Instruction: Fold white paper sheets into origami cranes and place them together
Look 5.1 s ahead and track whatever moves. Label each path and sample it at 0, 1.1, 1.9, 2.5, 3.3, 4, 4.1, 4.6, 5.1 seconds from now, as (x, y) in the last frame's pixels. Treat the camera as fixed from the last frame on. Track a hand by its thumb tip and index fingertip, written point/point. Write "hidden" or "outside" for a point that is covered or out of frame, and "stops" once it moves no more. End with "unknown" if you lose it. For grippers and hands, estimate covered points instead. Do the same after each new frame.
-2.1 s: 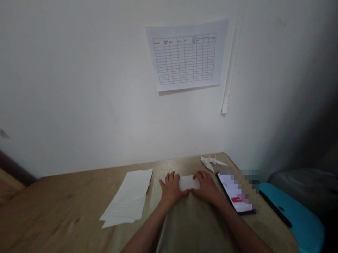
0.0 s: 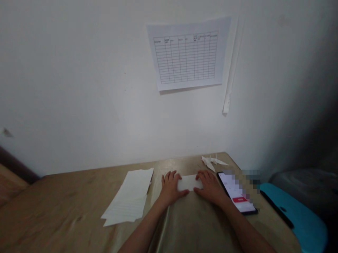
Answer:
left hand: (187, 193)/(181, 179) (180, 194)/(180, 179) (176, 196)/(177, 180) (182, 197)/(182, 182) (185, 196)/(185, 180) (189, 197)/(187, 180) (189, 197)/(187, 180) (189, 195)/(188, 181) (186, 191)/(186, 183)
right hand: (197, 190)/(197, 180) (203, 189)/(196, 176) (204, 188)/(197, 179) (200, 191)/(195, 178) (198, 195)/(192, 180) (197, 194)/(191, 181) (197, 194)/(191, 181) (196, 197)/(190, 182) (200, 191)/(193, 189)

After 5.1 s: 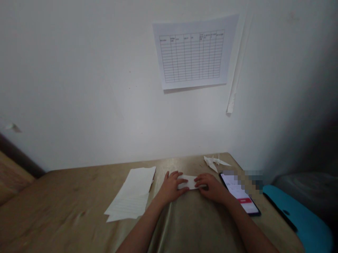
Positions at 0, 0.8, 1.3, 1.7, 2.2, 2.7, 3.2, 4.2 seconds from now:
left hand: (188, 190)/(188, 182) (191, 195)/(190, 181) (192, 195)/(188, 176) (191, 197)/(187, 176) (191, 198)/(187, 176) (191, 195)/(188, 182) stops
right hand: (202, 190)/(195, 188) (202, 182)/(199, 184) (199, 179)/(197, 178) (199, 179)/(197, 178) (197, 178)/(195, 178) stops

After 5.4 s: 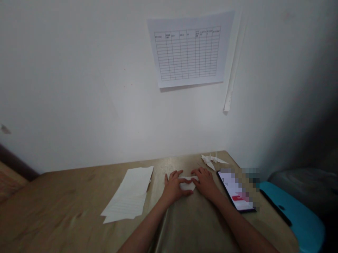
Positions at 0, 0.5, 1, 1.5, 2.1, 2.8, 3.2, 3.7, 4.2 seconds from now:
right hand: (193, 179)/(191, 174) (193, 189)/(194, 172) (196, 183)/(196, 168) (200, 179)/(196, 167) (205, 176)/(196, 169) (202, 174)/(195, 172) (198, 179)/(194, 174) (194, 189)/(193, 175) (194, 188)/(194, 174)

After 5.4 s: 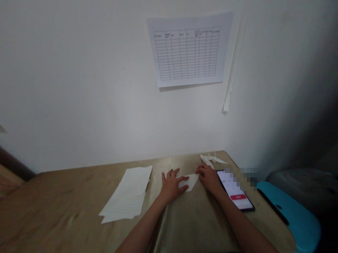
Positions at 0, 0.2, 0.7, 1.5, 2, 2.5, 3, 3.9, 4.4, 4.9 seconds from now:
right hand: (202, 175)/(196, 174) (202, 173)/(196, 174) (202, 175)/(197, 174) (194, 188)/(196, 173) (193, 187)/(195, 174) (196, 185)/(194, 174) (199, 179)/(194, 174) (203, 173)/(196, 173) (202, 176)/(197, 171) (197, 181)/(196, 172)

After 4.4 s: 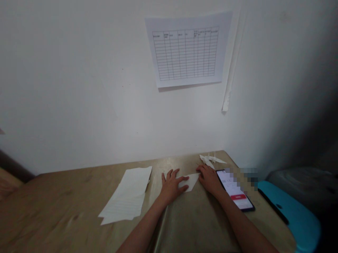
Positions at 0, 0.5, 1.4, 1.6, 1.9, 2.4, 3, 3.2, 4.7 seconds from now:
left hand: (187, 188)/(187, 179) (187, 188)/(187, 179) (187, 188)/(187, 178) (187, 188)/(188, 179) (187, 188)/(188, 179) (191, 195)/(188, 179) (190, 191)/(189, 182) (187, 186)/(189, 183) (182, 177)/(183, 178)
right hand: (202, 176)/(196, 171) (197, 181)/(195, 172) (195, 186)/(194, 172) (196, 183)/(194, 172) (201, 178)/(195, 173) (202, 174)/(196, 172) (200, 178)/(196, 173) (199, 179)/(196, 173) (196, 180)/(192, 176)

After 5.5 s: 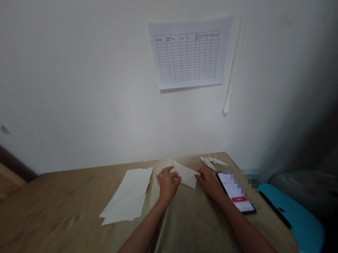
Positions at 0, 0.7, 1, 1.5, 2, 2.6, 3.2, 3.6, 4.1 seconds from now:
white paper sheet folded for origami: (186, 176) (185, 178) (185, 178) (185, 178) (186, 179) (186, 180) (188, 182) stops
left hand: (178, 178)/(179, 179) (181, 182)/(182, 175) (181, 182)/(180, 173) (182, 184)/(181, 174) (182, 183)/(181, 175) (183, 185)/(182, 176) (187, 191)/(185, 178) (189, 195)/(186, 179) (190, 192)/(186, 181)
right hand: (197, 175)/(197, 176) (194, 186)/(191, 177) (192, 189)/(190, 178) (197, 184)/(191, 182) (198, 181)/(192, 178) (196, 179)/(192, 177) (195, 179)/(194, 177) (196, 180)/(195, 180) (196, 180)/(196, 181)

